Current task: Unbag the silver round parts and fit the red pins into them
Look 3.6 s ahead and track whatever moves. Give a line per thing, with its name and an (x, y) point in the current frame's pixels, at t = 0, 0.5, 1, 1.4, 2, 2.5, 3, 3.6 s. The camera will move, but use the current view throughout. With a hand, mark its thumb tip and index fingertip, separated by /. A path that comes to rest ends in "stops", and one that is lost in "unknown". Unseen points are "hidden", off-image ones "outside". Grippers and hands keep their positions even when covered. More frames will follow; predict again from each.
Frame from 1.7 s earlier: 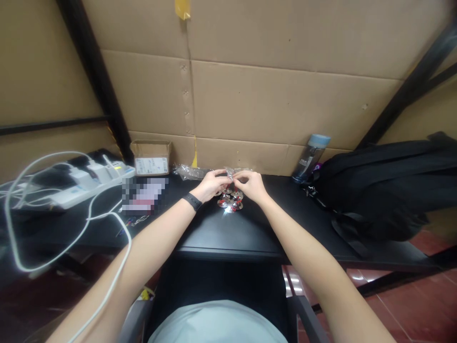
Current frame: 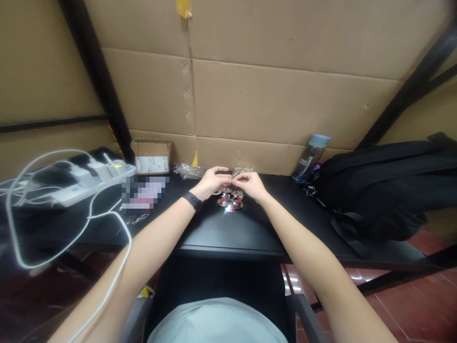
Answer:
clear plastic bag: (233, 176) (232, 177) (236, 174) (235, 173) (229, 169) (232, 169) (236, 169) (193, 166)
left hand: (235, 181)/(229, 170) (231, 182)/(228, 171) (225, 181)/(227, 168) (227, 177)/(231, 169) (225, 171)/(224, 165) (230, 172)/(229, 166) (230, 169)/(229, 166) (191, 167)/(189, 161)
right hand: (231, 182)/(231, 182) (235, 180)/(235, 181) (249, 171)/(249, 171) (248, 172)/(254, 171) (245, 177)/(241, 171) (238, 176)/(238, 174) (238, 175)/(237, 175) (239, 175)/(242, 177)

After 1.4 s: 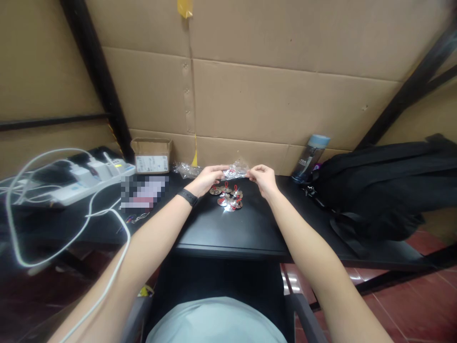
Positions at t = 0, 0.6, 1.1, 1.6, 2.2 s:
clear plastic bag: (235, 172) (229, 168) (232, 169) (236, 168) (193, 166)
left hand: (227, 176)/(231, 169) (225, 171)/(224, 164) (230, 171)/(229, 165) (230, 168)/(229, 166) (191, 167)/(189, 161)
right hand: (248, 172)/(253, 171) (245, 177)/(240, 171) (238, 175)/(238, 173) (237, 175)/(237, 175) (239, 175)/(242, 176)

